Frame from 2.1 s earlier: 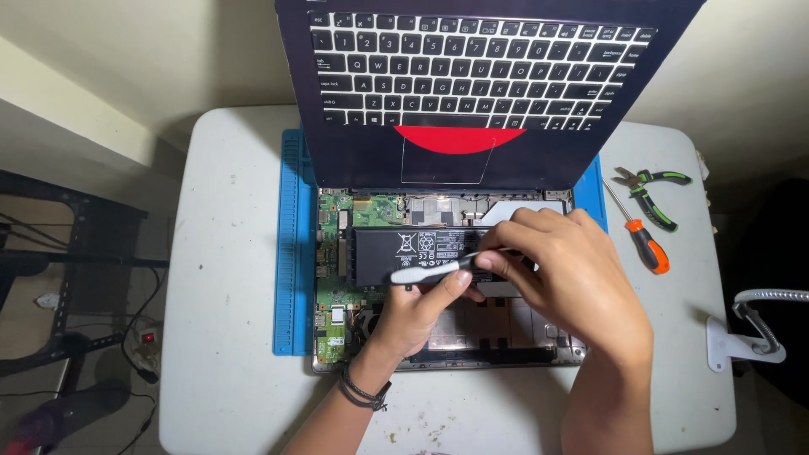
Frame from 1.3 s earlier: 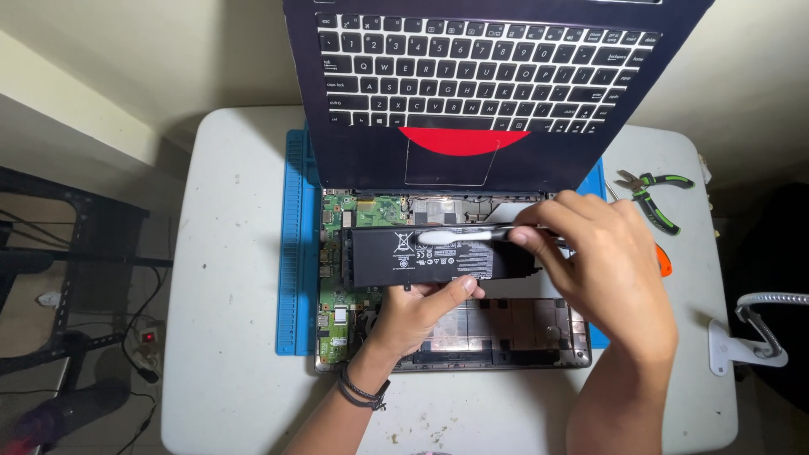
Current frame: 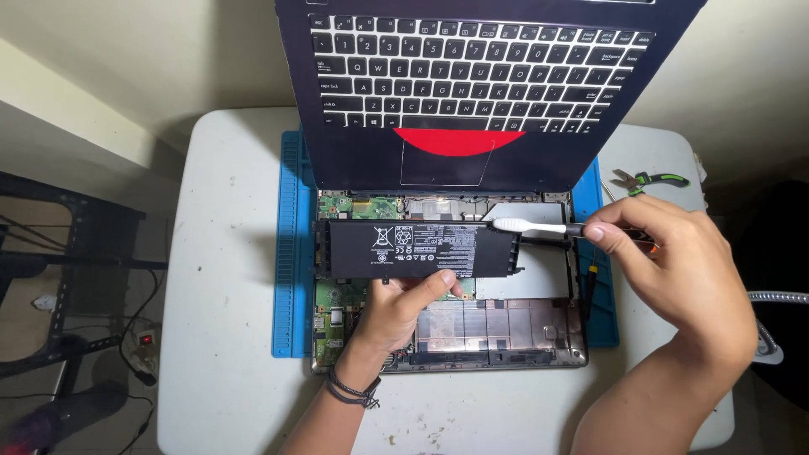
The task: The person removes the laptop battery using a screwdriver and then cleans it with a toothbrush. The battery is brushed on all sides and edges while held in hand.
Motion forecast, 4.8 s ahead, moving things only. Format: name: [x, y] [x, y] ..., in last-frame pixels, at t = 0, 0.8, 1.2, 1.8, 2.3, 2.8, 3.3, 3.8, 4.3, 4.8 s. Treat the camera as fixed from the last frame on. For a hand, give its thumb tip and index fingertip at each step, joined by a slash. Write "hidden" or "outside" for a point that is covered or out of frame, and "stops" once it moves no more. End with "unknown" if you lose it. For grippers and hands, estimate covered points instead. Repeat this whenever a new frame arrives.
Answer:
black laptop battery: [420, 249] [391, 238] [394, 240] [389, 239] [392, 241] [393, 242] [390, 240] stops
white and black toothbrush: [575, 230] [568, 237] [570, 248] [570, 241] [567, 248] [578, 216] [565, 250] [568, 228] [566, 242] [558, 252]
left hand: [450, 277]/[444, 261] [424, 263]/[399, 226] [428, 263]/[412, 281] [423, 263]/[409, 259] [426, 265]/[411, 239] [427, 266]/[408, 279] [422, 264]/[406, 286] [419, 264]/[402, 283] [423, 267]/[393, 301] [418, 264]/[400, 288]
right hand: [594, 224]/[597, 239] [585, 227]/[587, 245] [587, 240]/[587, 260] [587, 235]/[587, 249] [581, 242]/[584, 259] [594, 211]/[605, 230] [577, 245]/[579, 258] [583, 218]/[589, 234] [585, 237]/[584, 248] [569, 248]/[573, 260]

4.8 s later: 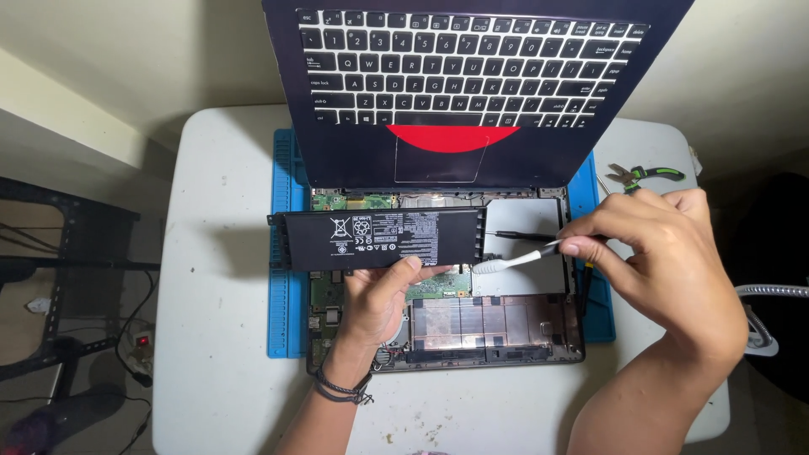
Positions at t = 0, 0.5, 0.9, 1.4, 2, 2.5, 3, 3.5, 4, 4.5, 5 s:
black laptop battery: [380, 239] [386, 241] [386, 241] [392, 241] [376, 234] [379, 237] [392, 241] [396, 243] [392, 242] [388, 243] [396, 246]
white and black toothbrush: [554, 248] [561, 240] [570, 229] [560, 238] [552, 232] [485, 302] [485, 291] [489, 279] [490, 278] [490, 290] [494, 279]
left hand: [414, 262]/[395, 287] [419, 266]/[395, 292] [418, 266]/[395, 297] [424, 266]/[415, 271] [410, 256]/[399, 269] [414, 256]/[406, 275] [423, 261]/[414, 283] [429, 264]/[412, 293] [426, 264]/[413, 291] [422, 262]/[417, 278] [427, 265]/[411, 294]
right hand: [564, 243]/[569, 256] [573, 237]/[577, 246] [586, 220]/[591, 235] [571, 234]/[568, 240] [566, 219]/[561, 242] [488, 309]/[477, 321] [485, 300]/[469, 310] [491, 288]/[474, 299] [493, 286]/[477, 299] [491, 297]/[476, 313] [496, 288]/[479, 301]

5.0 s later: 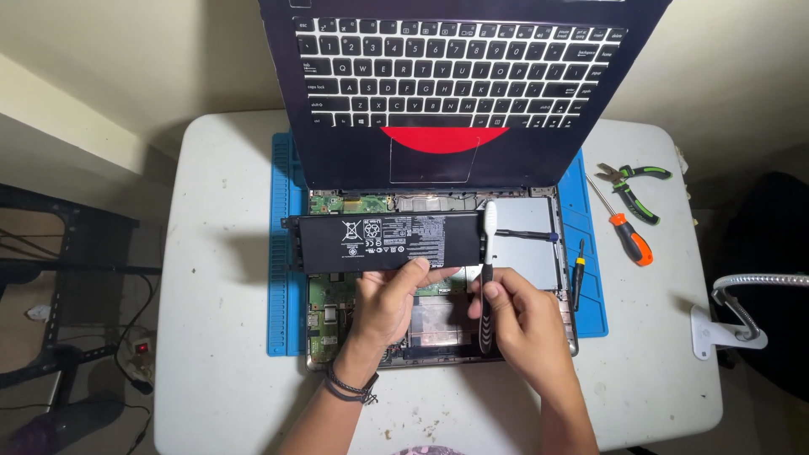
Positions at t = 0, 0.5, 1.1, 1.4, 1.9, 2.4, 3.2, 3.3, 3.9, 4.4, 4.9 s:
black laptop battery: [392, 243] [397, 244] [385, 238] [371, 234] [380, 238] [378, 236] [368, 233] [364, 232] [374, 235] [389, 261] [420, 270]
white and black toothbrush: [487, 274] [490, 272] [481, 279] [474, 297] [480, 290] [480, 293] [474, 308] [476, 317] [486, 306] [538, 246] [556, 245]
left hand: [422, 261]/[407, 289] [428, 264]/[407, 293] [416, 257]/[400, 286] [405, 251]/[396, 261] [413, 257]/[399, 277] [411, 256]/[402, 267] [403, 251]/[396, 251] [399, 250]/[391, 247] [408, 254]/[402, 263] [425, 277]/[420, 257] [449, 290]/[430, 227]
right hand: [489, 283]/[473, 296] [492, 280]/[475, 294] [482, 288]/[465, 303] [478, 305]/[464, 316] [483, 300]/[467, 310] [483, 302]/[468, 314] [477, 314]/[464, 329] [479, 325]/[470, 344] [492, 313]/[481, 332] [489, 276]/[504, 240] [511, 259]/[518, 246]

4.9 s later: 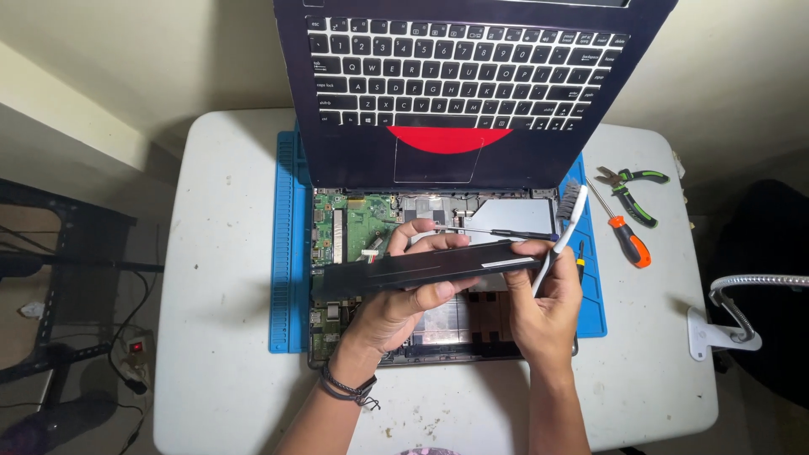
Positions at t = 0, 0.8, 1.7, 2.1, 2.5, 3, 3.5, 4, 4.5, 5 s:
black laptop battery: [423, 269] [423, 253] [423, 259] [418, 251] [445, 262] [443, 259] [458, 268] [442, 264] [430, 254] [433, 254]
white and black toothbrush: [557, 245] [508, 287] [536, 263] [532, 267] [480, 276] [480, 261] [433, 233] [516, 171] [475, 260] [508, 246]
left hand: [454, 288]/[434, 227] [447, 278]/[438, 217] [446, 288]/[438, 265] [438, 280]/[412, 292] [461, 294]/[438, 310] [464, 292]/[439, 308] [446, 302]/[442, 308] [467, 298]/[470, 249] [454, 277]/[451, 227] [452, 283]/[440, 250]
right hand: [514, 259]/[520, 246] [510, 307]/[512, 287] [537, 283]/[533, 267] [539, 284]/[536, 267] [488, 292]/[478, 270] [492, 272]/[483, 255] [445, 246]/[419, 236] [526, 189]/[500, 168] [496, 293]/[475, 266] [527, 265]/[504, 249]

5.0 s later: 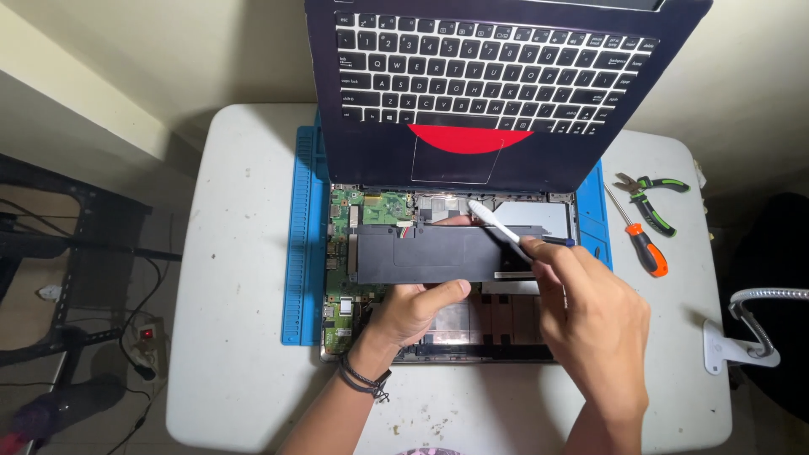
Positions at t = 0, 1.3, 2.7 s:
black laptop battery: [449, 254] [422, 238] [434, 246]
white and black toothbrush: [526, 249] [568, 246] [575, 253]
left hand: [466, 283]/[455, 249] [443, 269]/[444, 213] [451, 273]/[453, 219]
right hand: [544, 269]/[522, 251] [574, 272]/[565, 256] [577, 276]/[572, 257]

